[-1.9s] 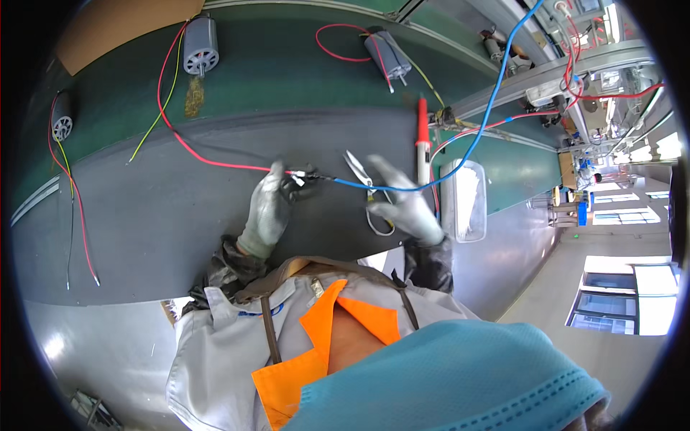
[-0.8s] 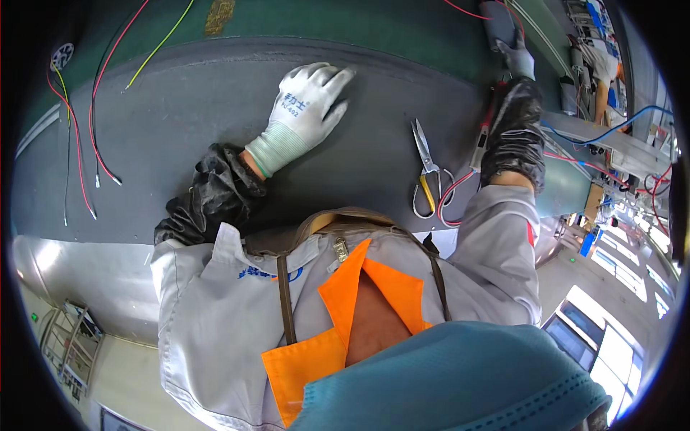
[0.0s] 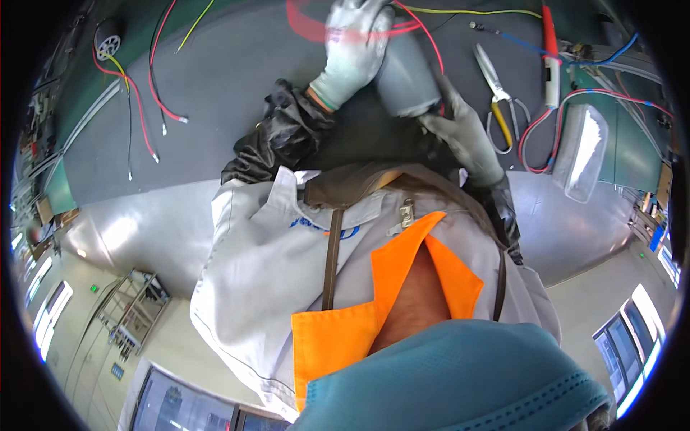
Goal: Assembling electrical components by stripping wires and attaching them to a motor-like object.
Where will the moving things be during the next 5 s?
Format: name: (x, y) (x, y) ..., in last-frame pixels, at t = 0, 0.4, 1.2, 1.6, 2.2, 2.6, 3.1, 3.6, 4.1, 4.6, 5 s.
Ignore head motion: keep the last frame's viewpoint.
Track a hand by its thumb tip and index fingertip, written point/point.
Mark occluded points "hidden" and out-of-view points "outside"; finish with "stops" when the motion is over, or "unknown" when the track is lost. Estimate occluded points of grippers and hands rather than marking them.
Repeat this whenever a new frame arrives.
grey cylindrical motor with wires: (405, 73) (356, 127) (346, 98) (315, 118) (349, 122) (365, 127) (351, 140) (341, 135) (325, 139) (345, 132) (353, 131)
white cable tie: hidden hidden hidden hidden hidden hidden hidden (406, 114) (335, 96) (357, 51) (381, 64)
left hand: (383, 17)/outside (342, 68)/(354, 39) (255, 96)/(281, 71) (269, 74)/(255, 102) (300, 71)/(284, 95) (315, 85)/(294, 96) (341, 97)/(301, 123) (322, 86)/(304, 115) (293, 67)/(310, 79) (339, 72)/(342, 68) (360, 59)/(365, 56)
right hand: (421, 112)/(432, 68) (574, 163)/(574, 153) (294, 194)/(280, 177) (465, 158)/(450, 138) (581, 146)/(582, 142) (586, 117)/(590, 114) (602, 128)/(601, 113) (468, 79)/(446, 57) (359, 103)/(339, 91) (369, 45)/(359, 22) (383, 47)/(366, 30)

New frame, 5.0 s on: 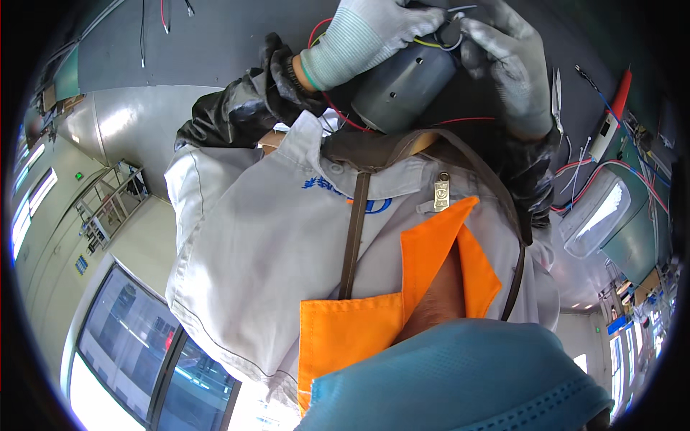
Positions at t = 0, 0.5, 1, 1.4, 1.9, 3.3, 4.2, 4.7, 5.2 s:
grey cylindrical motor with wires: (405, 84) (414, 88) (428, 86) (445, 89) (439, 91) (415, 103) (402, 101) hidden hidden
yellow-handled scissors: (557, 113) (557, 113) (557, 113) (557, 113) (557, 113) (497, 101) (570, 120) stops
blue test lead with clip: (613, 114) (613, 114) (613, 114) (613, 114) (613, 114) (613, 114) (613, 114) (613, 114) (635, 148)
white cable tie: (457, 32) (466, 31) (474, 32) (485, 22) (485, 41) hidden (458, 42) hidden hidden
left hand: (438, 17)/(443, 16) (448, 21)/(448, 14) (435, 30)/outside (461, 56)/(452, 35) (413, 55)/(442, 42) outside (395, 74)/(397, 12) unknown
right hand: (470, 18)/outside (475, 24)/outside (503, 30)/(498, 15) (520, 6)/(516, 2) (501, 30)/(479, 25) (492, 117)/(508, 76) (459, 93)/(443, 99) outside (628, 160)/(631, 147)

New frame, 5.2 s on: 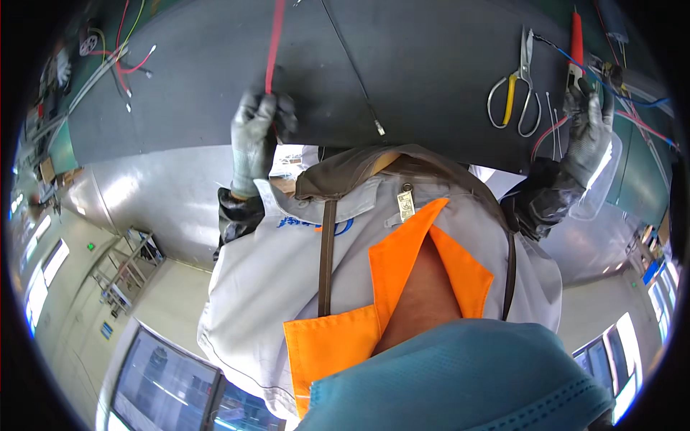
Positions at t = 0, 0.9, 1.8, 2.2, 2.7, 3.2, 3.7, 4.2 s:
red and white test probe: (576, 59) (576, 59) (576, 59) (577, 68) outside outside (572, 72) (564, 75)
blue test lead with clip: (598, 82) (547, 201) (535, 186) (515, 83) (443, 23) (523, 104) (550, 120) (579, 28)
left hand: (268, 93)/(276, 76) (444, 14)/(446, 26) (442, 33)/(453, 46) (361, 23)/(383, 18) (278, 61)/(280, 30) (340, 56)/(353, 26) (384, 25)/(406, 25) (232, 34)/(195, 32)
right hand: (598, 97)/(597, 84) (484, 87)/(502, 46) (469, 90)/(492, 47) (566, 81)/(580, 77) outside outside (520, 107)/(534, 67) (506, 74)/(509, 60)

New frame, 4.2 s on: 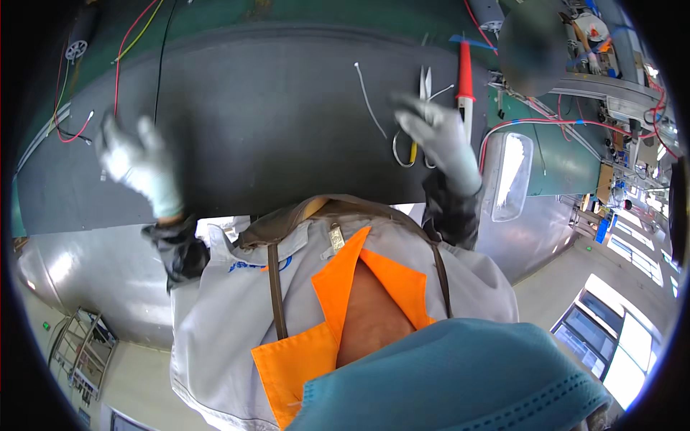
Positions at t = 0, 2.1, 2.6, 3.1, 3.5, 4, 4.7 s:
grey cylindrical motor with wires: (486, 12) (275, 144) (278, 125) (296, 153) (306, 154) (307, 170) (291, 169)
white cable tie: (440, 93) hidden hidden hidden hidden (338, 140) (306, 118)
left hand: (154, 106)/(122, 103) (224, 140)/(238, 116) (261, 68)/(244, 64) (268, 98)/(255, 100) (283, 100)/(267, 103) (286, 120)/(275, 134) (284, 109)/(282, 113)
right hand: (406, 108)/(408, 94) (247, 207)/(231, 203) (419, 100)/(408, 84) (457, 74)/(466, 79) (458, 66)/(460, 65) (387, 113)/(371, 90) (323, 111)/(317, 96)

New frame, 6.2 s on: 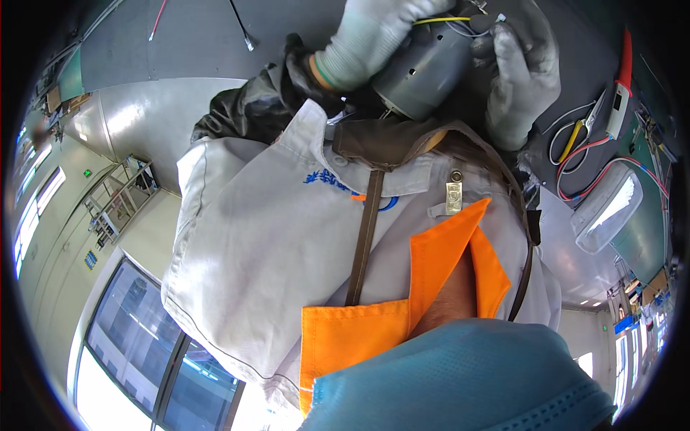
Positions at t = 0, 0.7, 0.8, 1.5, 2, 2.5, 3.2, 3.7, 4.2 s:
grey cylindrical motor with wires: (425, 69) (438, 80) (443, 83) (466, 75) (467, 72) (478, 69) (433, 79) (445, 87) (442, 79)
yellow-handled scissors: (584, 127) (584, 127) (584, 127) (584, 127) (584, 127) (584, 127) (584, 127) (584, 127) (551, 161)
white cable tie: (474, 32) (489, 27) (494, 32) (511, 38) (500, 31) (517, 34) (514, 49) (524, 50) (493, 41)
left hand: outside/(449, 4) (474, 20)/(476, 14) (476, 20)/(476, 2) (463, 26)/(477, 10) (462, 24)/(479, 2) (485, 53)/(489, 27) (436, 50)/(464, 34) (491, 54)/(509, 36) (491, 7)/(514, 11)
right hand: (503, 32)/(526, 4) (493, 23)/outside (502, 32)/(494, 7) (556, 60)/(563, 42) (523, 36)/(525, 37) (591, 38)/(595, 39) (537, 11)/(526, 19) (608, 137)/(610, 130) (526, 182)/(555, 165)

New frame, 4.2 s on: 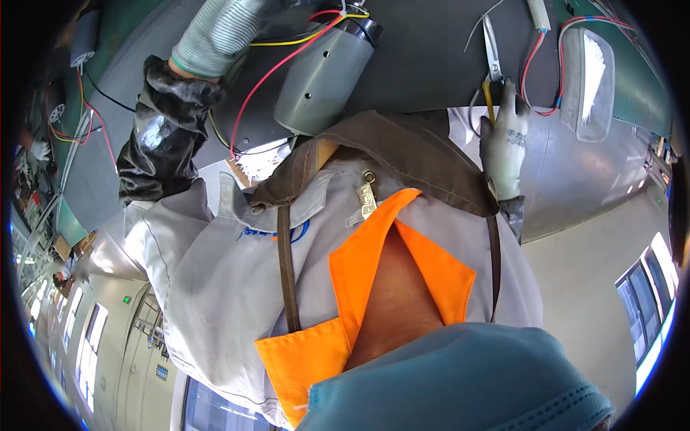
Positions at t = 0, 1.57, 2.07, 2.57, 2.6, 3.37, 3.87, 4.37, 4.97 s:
yellow-handled scissors: (494, 78) hidden outside stops
red and white test probe: (538, 13) (538, 13) (538, 13) (538, 13) (538, 13) (538, 13) (538, 13) outside outside
blue test lead with clip: hidden hidden hidden (533, 79) (540, 83) (550, 110) (526, 54) (548, 97) (536, 76)
left hand: outside outside (226, 97)/(239, 83) outside outside outside outside outside (349, 5)/(379, 1)
right hand: (495, 114)/(511, 81) outside unknown

